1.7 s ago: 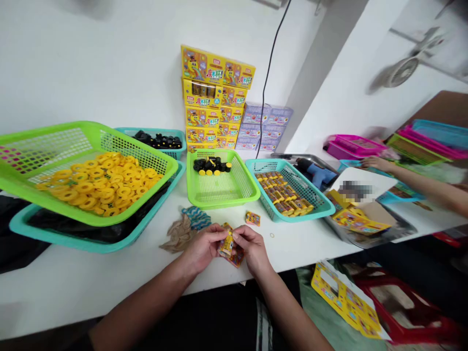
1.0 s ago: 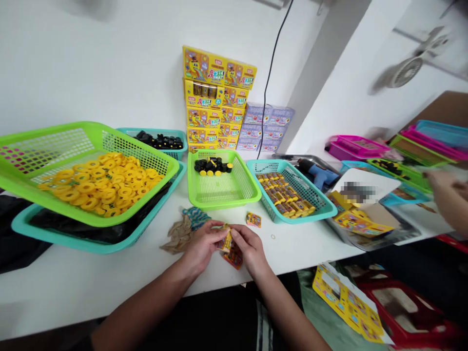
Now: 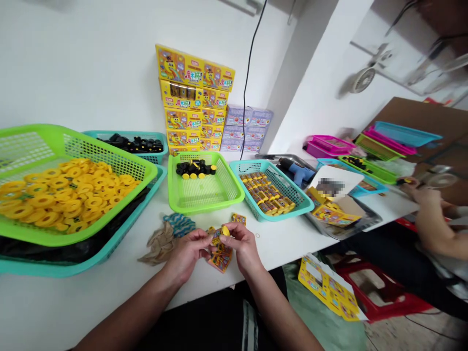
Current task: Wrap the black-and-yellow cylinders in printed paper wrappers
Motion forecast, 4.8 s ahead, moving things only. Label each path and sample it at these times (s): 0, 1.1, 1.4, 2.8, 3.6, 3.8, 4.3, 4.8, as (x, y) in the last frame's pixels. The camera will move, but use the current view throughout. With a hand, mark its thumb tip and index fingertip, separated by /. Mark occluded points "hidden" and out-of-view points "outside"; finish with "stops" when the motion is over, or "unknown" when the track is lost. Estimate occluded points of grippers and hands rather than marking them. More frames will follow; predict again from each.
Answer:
black cylinder with yellow cap: (226, 233) (232, 254) (237, 265) (229, 243) stops
left hand: (215, 236)/(208, 242) (219, 240)/(213, 246) (225, 244)/(224, 228) (217, 221)/(213, 228) (221, 225)/(221, 230) stops
right hand: (220, 238)/(225, 230) (229, 249)/(227, 246) (230, 262)/(228, 255) (223, 249)/(226, 241) (223, 245)/(232, 240) (226, 243)/(231, 236) (229, 244)/(229, 236) (230, 247)/(228, 235)

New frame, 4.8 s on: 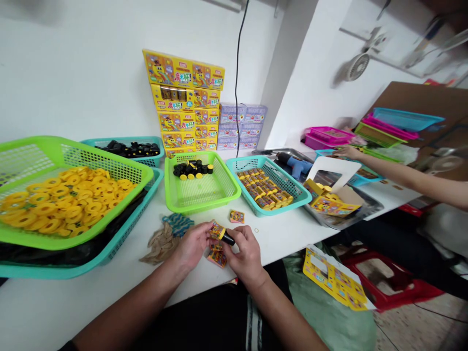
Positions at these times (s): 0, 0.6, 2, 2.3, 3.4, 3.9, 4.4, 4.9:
black cylinder with yellow cap: (227, 238) (226, 237) (224, 239) (223, 234) (199, 235) (203, 232) (212, 229) (216, 229)
printed yellow wrapper sleeve: (217, 232) (218, 231) (213, 230) (213, 227) (187, 228) (193, 223) (204, 220) (212, 217)
left hand: (215, 223)/(218, 225) (216, 224)/(218, 227) (220, 228)/(214, 234) (215, 223)/(213, 224) (188, 221)/(189, 230) (189, 220)/(191, 217) (207, 224)/(211, 224) (185, 239)/(182, 226)
right hand: (228, 242)/(225, 231) (227, 241)/(222, 230) (221, 243)/(221, 227) (217, 239)/(219, 228) (193, 240)/(194, 227) (198, 238)/(200, 226) (205, 236)/(208, 224) (215, 230)/(218, 223)

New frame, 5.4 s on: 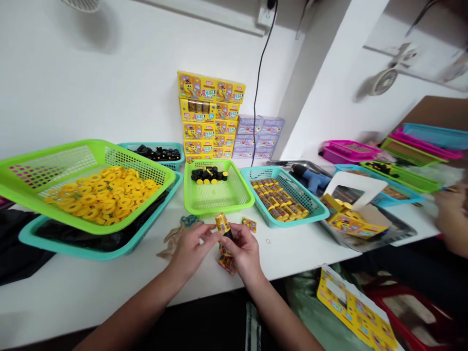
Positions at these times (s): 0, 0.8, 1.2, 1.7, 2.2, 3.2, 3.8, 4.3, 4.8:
black cylinder with yellow cap: (227, 233) (228, 237) (228, 241) (222, 238) (224, 238) (226, 241) (223, 240) (231, 246) (230, 233)
printed yellow wrapper sleeve: (222, 223) (220, 226) (218, 229) (211, 226) (214, 226) (218, 230) (222, 229) (223, 232) (226, 227)
left hand: (220, 235)/(218, 233) (225, 233)/(225, 231) (229, 234)/(227, 231) (221, 229)/(223, 230) (221, 228)/(219, 228) (223, 230)/(225, 232) (224, 232)/(234, 246) (230, 242)/(235, 261) (222, 222)/(228, 225)
right hand: (224, 238)/(228, 227) (223, 240)/(230, 225) (221, 244)/(227, 230) (217, 243)/(225, 233) (220, 242)/(226, 238) (221, 244)/(227, 237) (225, 249)/(225, 232) (227, 253)/(229, 235) (229, 241)/(233, 231)

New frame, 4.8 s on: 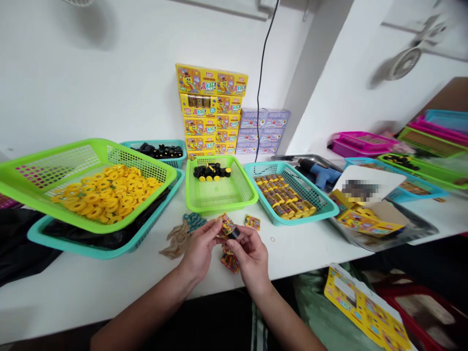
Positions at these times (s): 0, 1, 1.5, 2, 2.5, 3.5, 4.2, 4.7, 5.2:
black cylinder with yellow cap: (232, 231) (233, 257) (232, 258) (234, 258) (242, 251) hidden hidden hidden hidden
printed yellow wrapper sleeve: (227, 225) (233, 255) (232, 256) (234, 262) (242, 251) hidden hidden hidden hidden
printed yellow wrapper sleeve: hidden hidden hidden hidden hidden hidden hidden (231, 241) (237, 233)
left hand: (222, 221)/(229, 224) (240, 265)/(238, 258) (237, 265)/(238, 259) (240, 269)/(237, 267) (242, 263)/(242, 253) (186, 238)/(190, 224) (186, 233)/(182, 235) (237, 245)/(229, 240) (234, 230)/(229, 235)
right hand: (231, 240)/(235, 229) (237, 271)/(244, 252) (244, 273)/(239, 258) (243, 271)/(239, 259) (240, 255)/(238, 247) (235, 217)/(236, 220) (203, 219)/(205, 224) (245, 234)/(251, 242) (243, 232)/(241, 228)

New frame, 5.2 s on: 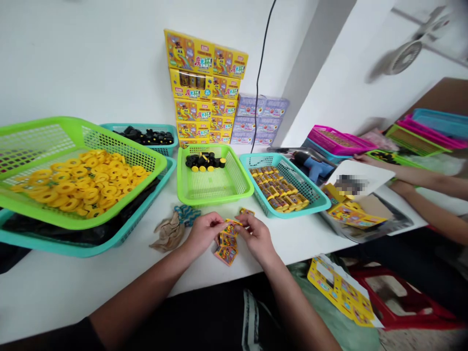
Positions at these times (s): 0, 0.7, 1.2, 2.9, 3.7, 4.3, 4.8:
black cylinder with yellow cap: (221, 162) (221, 162) (221, 162) hidden (234, 225) (228, 223) (228, 220)
printed yellow wrapper sleeve: (232, 226) (224, 227) (223, 225) (223, 224) (224, 229) (220, 235) (218, 235)
left hand: (228, 224)/(223, 228) (222, 219)/(219, 227) (221, 217)/(220, 225) (226, 222)/(218, 227) (228, 230)/(225, 228) stops

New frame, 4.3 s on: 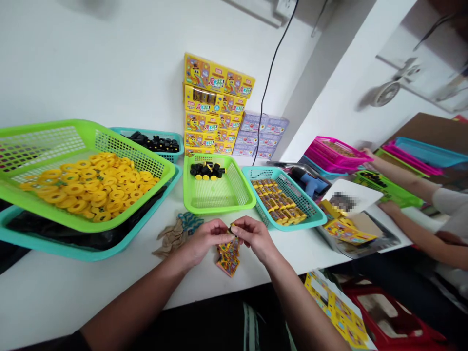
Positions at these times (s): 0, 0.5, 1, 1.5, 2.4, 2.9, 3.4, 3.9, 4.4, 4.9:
printed yellow wrapper sleeve: (226, 244) (224, 244) (226, 239) (222, 235) (225, 227) (226, 227) (227, 231) (229, 234) hidden hidden
left hand: (233, 237)/(228, 235) (232, 237)/(226, 237) (228, 228)/(227, 230) (226, 227)/(224, 224) (224, 223)/(228, 227) (224, 222)/(228, 227) (228, 225)/(227, 229) (230, 228)/(225, 229) (231, 228)/(227, 232) (229, 236)/(222, 239)
right hand: (231, 228)/(235, 229) (237, 231)/(233, 223) (227, 237)/(224, 224) (228, 236)/(229, 221) (229, 236)/(226, 225) (232, 236)/(229, 225) (232, 235)/(228, 232) (224, 243)/(229, 231) (267, 191)/(270, 186) (265, 195)/(266, 198)

